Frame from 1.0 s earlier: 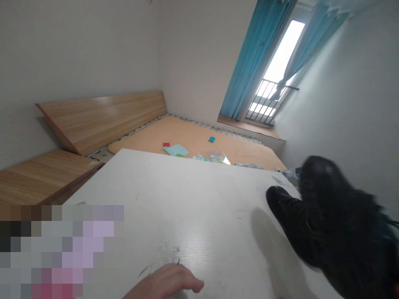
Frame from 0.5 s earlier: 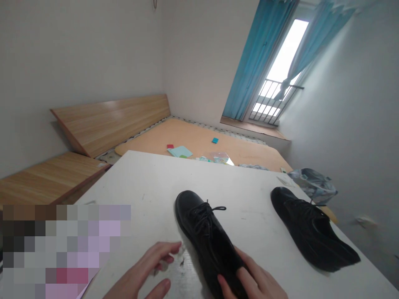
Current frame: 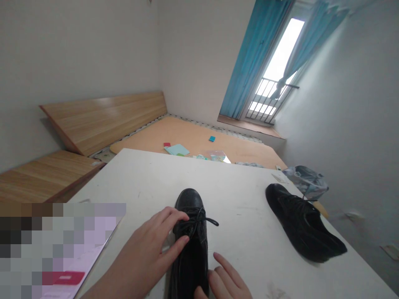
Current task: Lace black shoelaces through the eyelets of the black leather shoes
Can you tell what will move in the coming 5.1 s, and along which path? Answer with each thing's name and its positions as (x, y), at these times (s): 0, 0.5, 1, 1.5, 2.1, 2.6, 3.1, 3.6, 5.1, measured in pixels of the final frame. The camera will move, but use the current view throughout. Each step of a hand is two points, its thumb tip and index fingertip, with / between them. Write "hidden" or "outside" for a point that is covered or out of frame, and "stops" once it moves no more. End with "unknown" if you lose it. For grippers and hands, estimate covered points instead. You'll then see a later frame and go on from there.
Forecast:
black leather shoe: (190, 247) (193, 252) (192, 236) (192, 236) (194, 243) (195, 246) (192, 243) stops
black shoelace: (196, 223) (200, 222) (193, 215) (196, 222) (199, 230) (200, 217) (209, 227) (194, 211) (186, 224)
left hand: (183, 234)/(190, 223) (188, 231)/(187, 237) (162, 199)/(152, 212) unknown
right hand: (197, 283)/(188, 291) (211, 210)/(201, 209) (229, 189)/(224, 199) (236, 245)/(219, 243) (215, 238)/(204, 222) (206, 228)/(203, 231) (226, 215)/(217, 229) (200, 220)/(199, 220) (209, 216)/(205, 219)

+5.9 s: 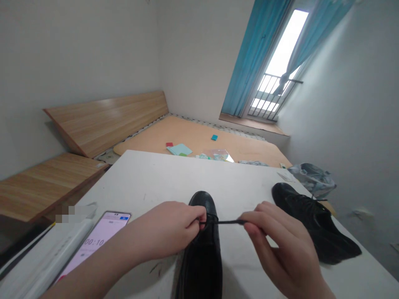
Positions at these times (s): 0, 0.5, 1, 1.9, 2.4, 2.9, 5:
black leather shoe: (202, 249) (201, 250) (205, 251) (204, 248) (210, 266) (208, 253) (188, 259)
black shoelace: (217, 222) (204, 233) (223, 205) (247, 187) (232, 259) (237, 233) (229, 222)
left hand: (198, 221)/(201, 234) (196, 201)/(186, 222) (205, 212)/(208, 214) (186, 176)/(178, 194) (224, 216)/(224, 238) (199, 242)/(203, 230) (190, 245)/(198, 242)
right hand: (243, 231)/(237, 237) (213, 213)/(212, 218) (245, 200)/(244, 215) (299, 187)/(307, 196) (219, 235)/(213, 246) (248, 233)/(240, 229) (227, 251)/(212, 233)

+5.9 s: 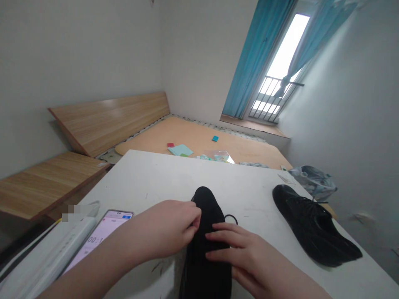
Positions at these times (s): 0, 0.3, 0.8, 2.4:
black shoelace: (231, 219) (231, 219) (235, 238) (212, 227)
left hand: (193, 225)/(195, 233) (198, 233)/(200, 238) (201, 235)/(201, 242) unknown
right hand: (229, 266)/(206, 259) (226, 274)/(198, 256) (238, 253)/(229, 230) (211, 245)/(203, 253)

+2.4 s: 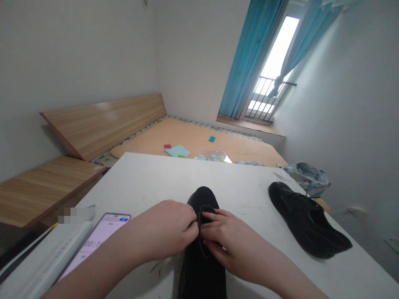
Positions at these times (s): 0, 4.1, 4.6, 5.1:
black leather shoe: (307, 222) (296, 222) (220, 241) (211, 237)
black shoelace: (206, 224) (151, 151) stops
black shoelace: (302, 202) (302, 202) (302, 202) (213, 223)
right hand: (207, 242)/(199, 251) (308, 239)/(307, 237) unknown

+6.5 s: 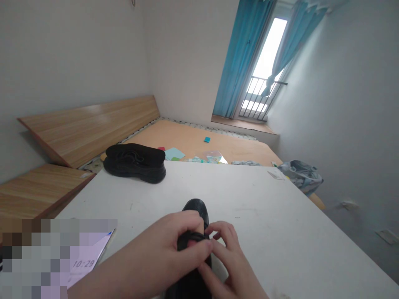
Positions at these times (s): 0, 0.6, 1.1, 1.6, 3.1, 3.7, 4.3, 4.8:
black leather shoe: (195, 251) (195, 256) (191, 260) (188, 265) (184, 259) (180, 263) (183, 262) (180, 264)
black shoelace: (196, 237) (202, 238) (197, 240) (194, 216) (182, 232) (199, 226) (207, 234) (204, 247)
left hand: (207, 246)/(193, 257) (195, 255)/(197, 241) (177, 253)/(184, 250) (191, 225)/(189, 227) (180, 188)/(171, 215) (183, 230)/(175, 237) (178, 232)/(182, 235) (193, 215)/(192, 232)
right hand: (205, 266)/(198, 261) (201, 259)/(202, 237) (209, 255)/(202, 245) (197, 243)/(201, 243) (197, 230)/(201, 235) (200, 209)/(205, 218) (213, 225)/(209, 221) (195, 228)/(194, 231)

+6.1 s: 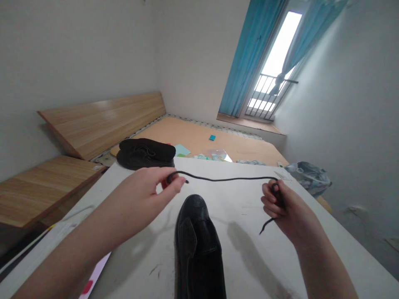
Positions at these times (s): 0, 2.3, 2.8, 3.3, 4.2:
black leather shoe: (199, 249) (205, 254) (208, 255) (194, 272) (187, 269)
black shoelace: (224, 179) (236, 230) stops
black insole: hidden (222, 266) (218, 248) (214, 233) (211, 247)
left hand: (183, 179)/(172, 196) (204, 239)/(213, 238) (201, 259)/(197, 268) (190, 253)/(203, 262) (181, 246)/(195, 260)
right hand: (273, 178)/(272, 193) (226, 270)/(223, 273) unknown

